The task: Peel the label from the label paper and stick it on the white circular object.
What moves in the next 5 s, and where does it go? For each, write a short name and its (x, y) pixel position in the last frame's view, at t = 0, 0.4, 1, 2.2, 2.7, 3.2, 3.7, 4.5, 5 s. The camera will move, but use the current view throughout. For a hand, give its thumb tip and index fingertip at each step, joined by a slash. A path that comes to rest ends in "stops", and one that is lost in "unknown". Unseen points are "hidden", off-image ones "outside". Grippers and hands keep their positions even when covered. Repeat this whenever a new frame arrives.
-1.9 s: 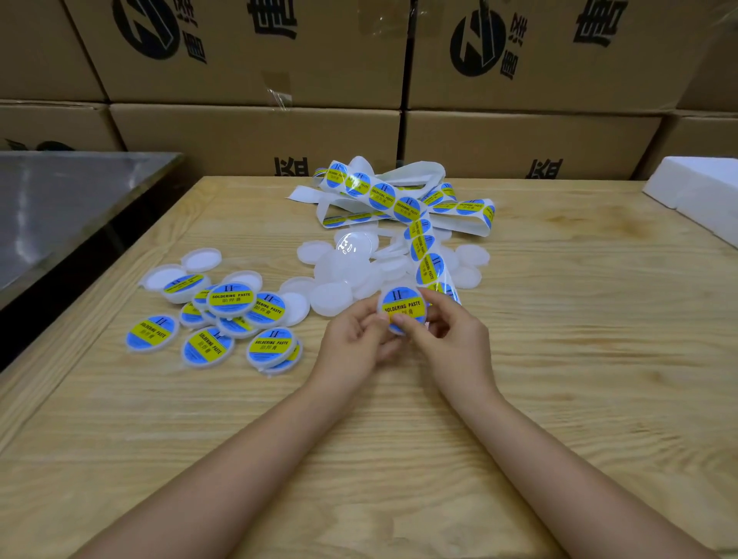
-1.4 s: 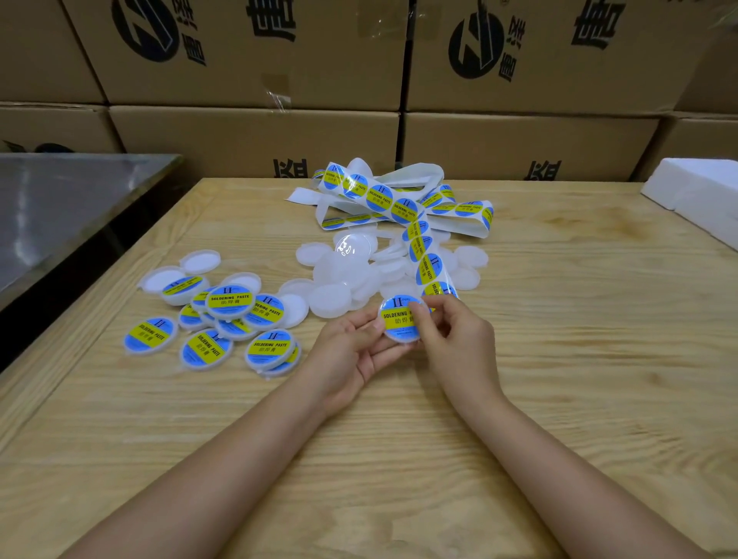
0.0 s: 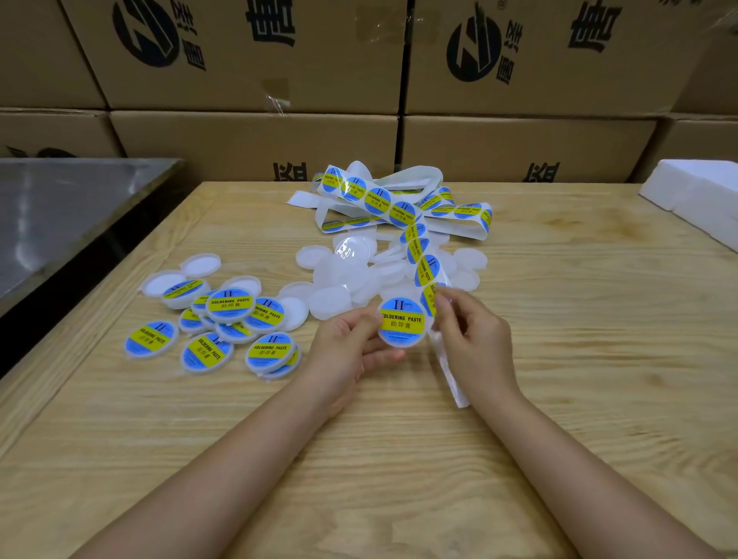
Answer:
white round lid with label: (401, 322) (265, 273) hidden (279, 310) stops
long label paper strip: (416, 244) (420, 250) (419, 257) (427, 262) (426, 259) stops
round blue and yellow label: (430, 300) (438, 304) (434, 322) (425, 336) (395, 308) (404, 316) (412, 294) (441, 247) (434, 247)
white round lid: (343, 273) (343, 273) (343, 273) (343, 273) (343, 273) (343, 273) (343, 273) (378, 292) (396, 314)
round blue and yellow label: (427, 271) (430, 274) (427, 287) (433, 311) (437, 307) (436, 299) stops
round blue and yellow label: (416, 249) (420, 252) (420, 260) (430, 282) stops
left hand: (380, 311)/(398, 316) (248, 262)/(257, 238) (265, 278)/(280, 259) (404, 331)/(403, 329) (378, 315)/(372, 311) (388, 323)/(384, 317) (340, 319)/(334, 281) (356, 301)/(363, 296) (375, 309)/(391, 305)
right hand: (438, 298)/(427, 294) (443, 316)/(450, 270) (438, 308)/(434, 282) (445, 309)/(436, 319) (447, 316)/(435, 312) (420, 320)/(425, 317) (430, 310)/(432, 311) (410, 310)/(429, 272) (410, 317)/(427, 269)

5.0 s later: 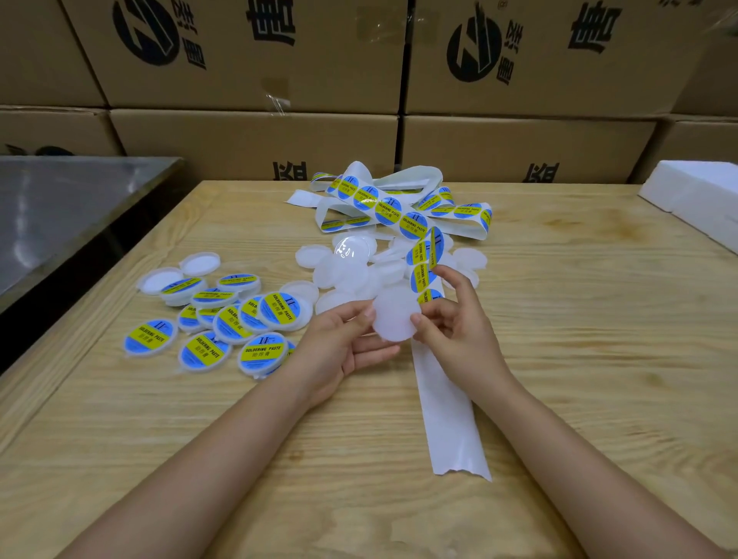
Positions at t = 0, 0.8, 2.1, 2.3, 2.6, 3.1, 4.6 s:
round blue and yellow label: (434, 247) (399, 316) (395, 321) (395, 320) (398, 320) (404, 327) (404, 321)
white round lid: (395, 313) (398, 316) (395, 321) (394, 320) (398, 320) (404, 327) (404, 321)
left hand: (375, 308)/(391, 305) (377, 317)/(390, 315) (381, 316)/(389, 319) (379, 315)/(391, 318) (381, 316)/(390, 318) (387, 325)/(400, 324) (383, 319)/(397, 315)
right hand: (410, 316)/(427, 269) (416, 302)/(416, 321) (411, 308)/(424, 320) (412, 316)/(431, 324) (401, 316)/(419, 286) (417, 302)/(417, 314) (412, 297)/(410, 304)

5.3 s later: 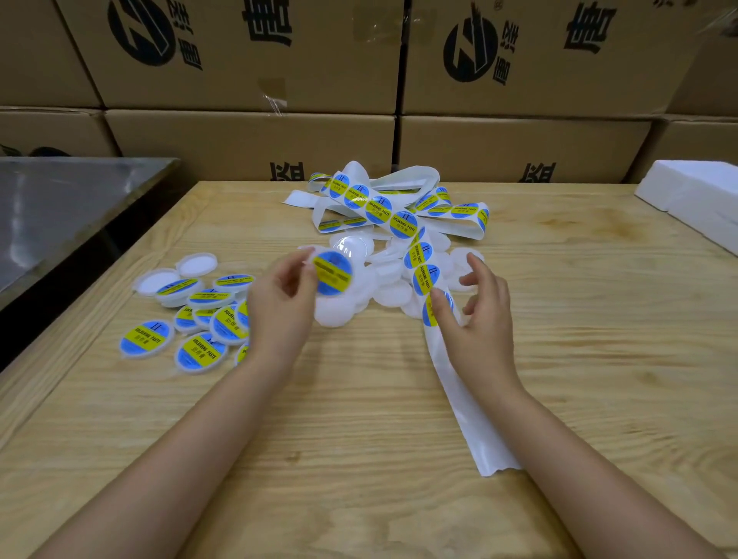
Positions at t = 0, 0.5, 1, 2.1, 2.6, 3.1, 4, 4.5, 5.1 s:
long label paper strip: (420, 258) (421, 273) (423, 281) (407, 287) (414, 291) (431, 285) (430, 273) stops
round blue and yellow label: (331, 273) (252, 282) hidden (258, 291) stops
white round lid: (331, 273) (252, 283) hidden (258, 293) stops
round blue and yellow label: (436, 308) (435, 315) (433, 321) (404, 333) (416, 335) (381, 297) (412, 295) (430, 253) (444, 249)
white round lid: (333, 310) (333, 310) (333, 310) (333, 310) (333, 310) (334, 308) (335, 304) (397, 315) (395, 308)
round blue and yellow label: (426, 280) (426, 287) (425, 290) (407, 299) (414, 302) (440, 305) hidden hidden (450, 295)
left hand: (308, 264)/(315, 248) (220, 281)/(223, 265) (285, 265)/(278, 240) (400, 337)/(394, 321) (398, 331)/(397, 327) (370, 311)/(361, 306) (347, 320)/(340, 311) (386, 325)/(391, 324) (373, 317)/(390, 307)
right hand: (430, 292)/(465, 257) (438, 307)/(447, 260) (440, 302)/(432, 280) (412, 309)/(407, 308) (433, 314)/(423, 310) (443, 319)/(440, 299) (425, 305)/(426, 314) (414, 311)/(428, 278) (409, 318)/(434, 271)

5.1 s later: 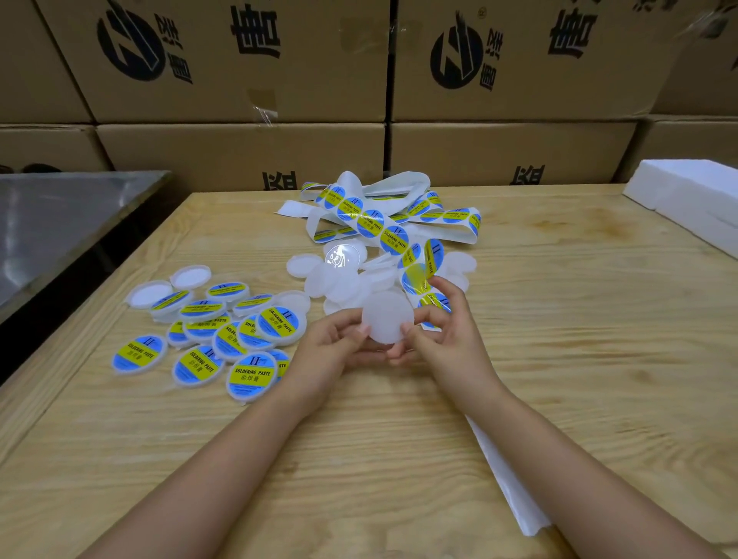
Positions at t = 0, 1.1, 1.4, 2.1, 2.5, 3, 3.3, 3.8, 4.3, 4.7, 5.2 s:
round blue and yellow label: (432, 257) (388, 320) (388, 322) (386, 320) (390, 320) (405, 332) (398, 321) (390, 323) (385, 336) (373, 326) (314, 312)
white round lid: (387, 316) (387, 320) (387, 321) (386, 319) (389, 320) (404, 332) (397, 321) (390, 323) (386, 336) (372, 326) (314, 312)
left hand: (367, 325)/(384, 314) (370, 326)/(383, 325) (372, 327)/(383, 327) (374, 327)/(380, 329) (376, 328)/(382, 328) (387, 341)/(396, 340) (381, 334)/(389, 331) (376, 330)/(385, 321) (383, 322)/(389, 322) (362, 310)/(373, 303) (271, 299)/(280, 273)
right hand: (402, 325)/(426, 278) (404, 311)/(405, 325) (403, 313)/(404, 327) (399, 316)/(415, 326) (392, 317)/(411, 285) (386, 315)/(420, 319) (381, 321)/(407, 306) (400, 314)/(399, 301) (389, 330)/(398, 316) (438, 293)/(435, 289) (447, 301)/(456, 282)

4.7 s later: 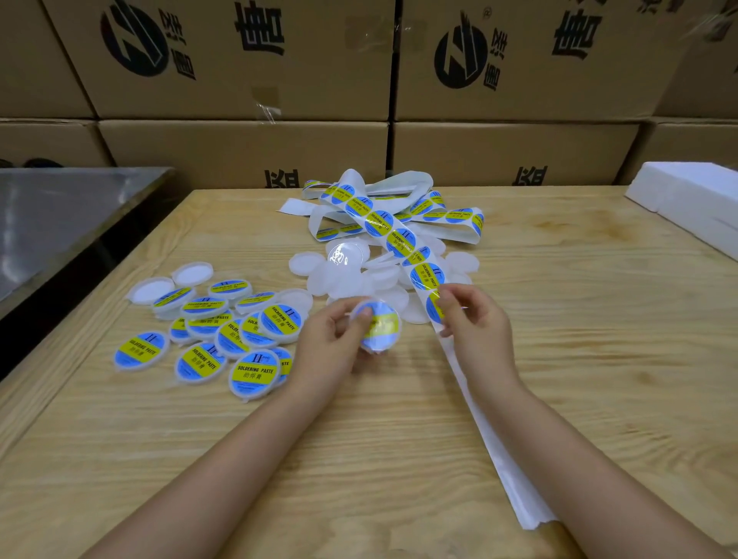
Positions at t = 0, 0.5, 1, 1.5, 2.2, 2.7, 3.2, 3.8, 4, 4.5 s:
long label paper strip: (429, 280) (428, 287) (414, 292) (390, 286) (388, 294) (385, 296) (384, 297) (418, 295) (425, 300) (397, 283)
round blue and yellow label: (377, 325) (318, 310) (262, 295) stops
white round lid: (376, 325) (318, 310) (262, 296) stops
round blue and yellow label: (437, 307) (436, 305) (420, 314) (391, 334) (389, 333) (383, 334) (384, 335) (409, 330) (389, 309) (394, 315)
left hand: (365, 308)/(377, 301) (274, 297)/(283, 270) (324, 299)/(339, 276) (393, 336)/(397, 290) (396, 337)/(375, 320) (391, 336)/(374, 326) (386, 333)/(363, 329) (399, 338)/(384, 339) (380, 325)/(371, 328) (382, 328)/(372, 326)
right hand: (442, 293)/(439, 289) (450, 300)/(460, 282) (434, 318)/(425, 287) (409, 335)/(389, 298) (398, 320)/(384, 311) (394, 321)/(379, 312) (397, 317)/(382, 312) (438, 306)/(431, 299) (450, 319)/(447, 290) (409, 316)/(416, 316)

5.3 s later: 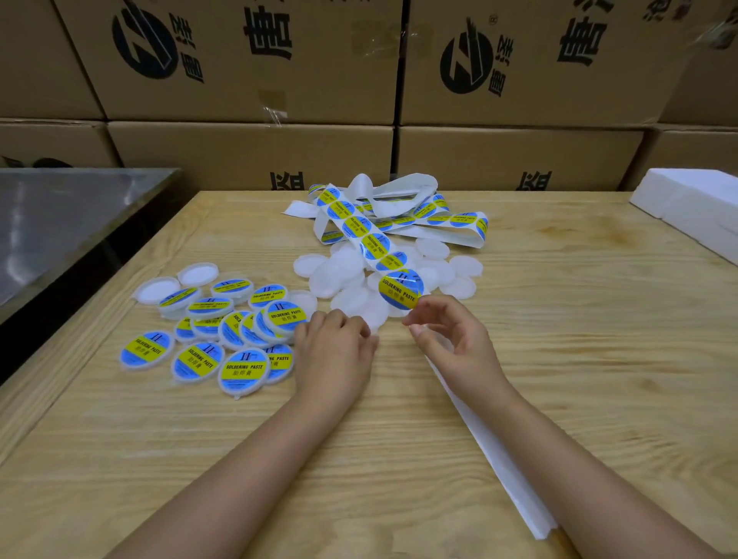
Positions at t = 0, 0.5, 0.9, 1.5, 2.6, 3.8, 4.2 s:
round blue and yellow label: (401, 289) (421, 263) (433, 252) (407, 312) (394, 329) (394, 330) (399, 341)
white round lid: (360, 313) (385, 317) (398, 318) (384, 323) (393, 330) (394, 330) (399, 342)
left hand: (371, 329)/(365, 323) (362, 311)/(368, 316) (378, 323)/(384, 316) (368, 315)/(386, 310) (376, 319)/(393, 316) (374, 319)/(385, 317) (381, 330)/(399, 329)
right hand: (408, 328)/(408, 309) (399, 333)/(417, 288) (384, 344)/(420, 275) (423, 305)/(421, 321) (407, 320)/(407, 329) (387, 340)/(406, 302) (413, 316)/(410, 329)

